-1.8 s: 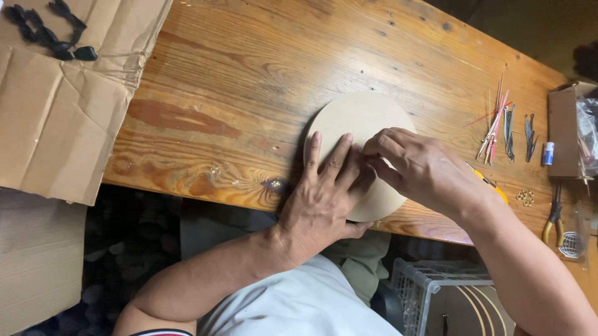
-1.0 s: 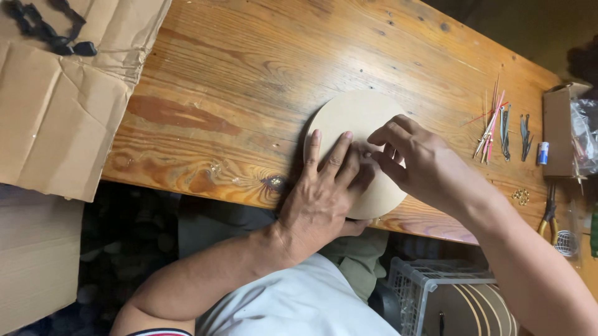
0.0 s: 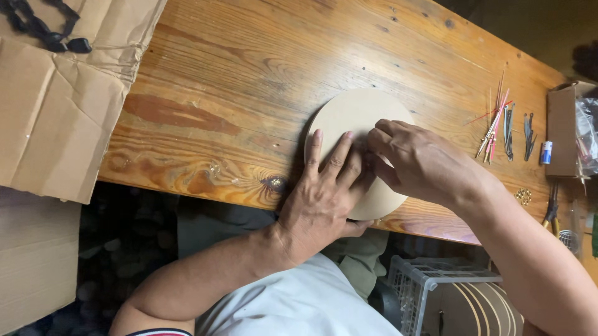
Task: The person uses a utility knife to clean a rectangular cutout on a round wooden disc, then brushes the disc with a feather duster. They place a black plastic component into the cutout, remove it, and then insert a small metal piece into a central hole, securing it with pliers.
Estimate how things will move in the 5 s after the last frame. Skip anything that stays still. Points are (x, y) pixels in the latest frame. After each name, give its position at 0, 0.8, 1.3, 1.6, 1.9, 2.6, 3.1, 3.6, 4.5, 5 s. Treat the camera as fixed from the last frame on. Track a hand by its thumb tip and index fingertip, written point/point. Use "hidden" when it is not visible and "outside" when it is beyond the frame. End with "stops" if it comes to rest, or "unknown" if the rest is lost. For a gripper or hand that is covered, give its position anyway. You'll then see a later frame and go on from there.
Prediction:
right hand: (371, 158)/(373, 148) (366, 164)/(365, 154) (380, 165)/(373, 149) (377, 165)/(365, 149) (369, 159)/(377, 161) (376, 159)/(378, 153) (367, 161)/(375, 158) (369, 157)/(378, 157) (374, 159)/(386, 157) (374, 163)/(376, 155)

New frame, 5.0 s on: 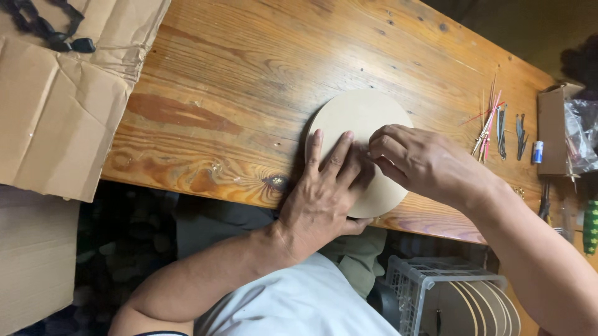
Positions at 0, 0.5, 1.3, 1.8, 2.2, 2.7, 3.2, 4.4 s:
yellow-handled needle-nose pliers: (544, 206) (544, 206) (544, 206) (544, 206) (543, 210) (554, 225) (484, 209) (404, 168)
left hand: (370, 222)/(371, 160) (371, 221)/(373, 159) (382, 218)/(379, 164) (375, 220)/(381, 168) (378, 220)/(384, 168) (373, 221)/(378, 168) (370, 221)/(377, 167) (367, 223)/(378, 167)
right hand: (373, 161)/(375, 153) (371, 159)/(373, 158) (380, 159)/(384, 150) (549, 209)/(564, 220) (540, 215)/(548, 226) (550, 232)/(535, 241) (507, 224)/(493, 227) (404, 188)/(426, 184)

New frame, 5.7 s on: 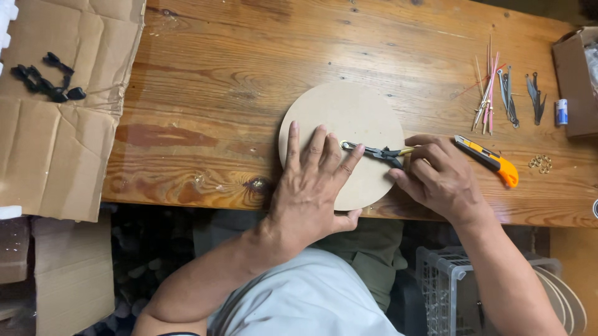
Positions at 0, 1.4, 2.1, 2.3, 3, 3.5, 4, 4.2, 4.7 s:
left hand: (358, 212)/(364, 143) (359, 217)/(361, 142) (359, 215)/(362, 144) (360, 213)/(361, 143) (328, 214)/(305, 115) (350, 214)/(304, 126) (326, 208)/(301, 119) (334, 209)/(299, 124) (323, 212)/(300, 116)
right hand: (391, 169)/(418, 173) (391, 168)/(393, 143) (393, 166)/(393, 148) (392, 167)/(393, 151) stops

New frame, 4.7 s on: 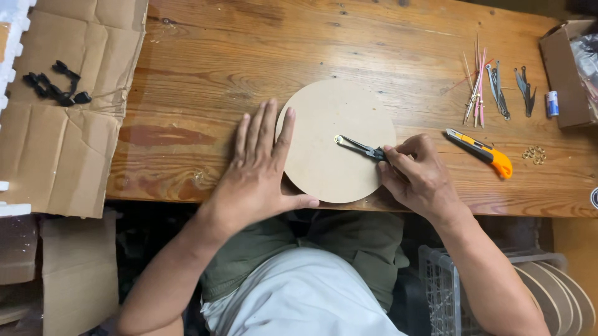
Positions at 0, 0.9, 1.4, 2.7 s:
left hand: (319, 207)/(292, 114) (326, 206)/(294, 115) (346, 208)/(294, 131) (359, 205)/(347, 144)
right hand: (382, 163)/(385, 148) (382, 162)/(384, 148) (381, 162)/(382, 147) (379, 160)/(402, 162)

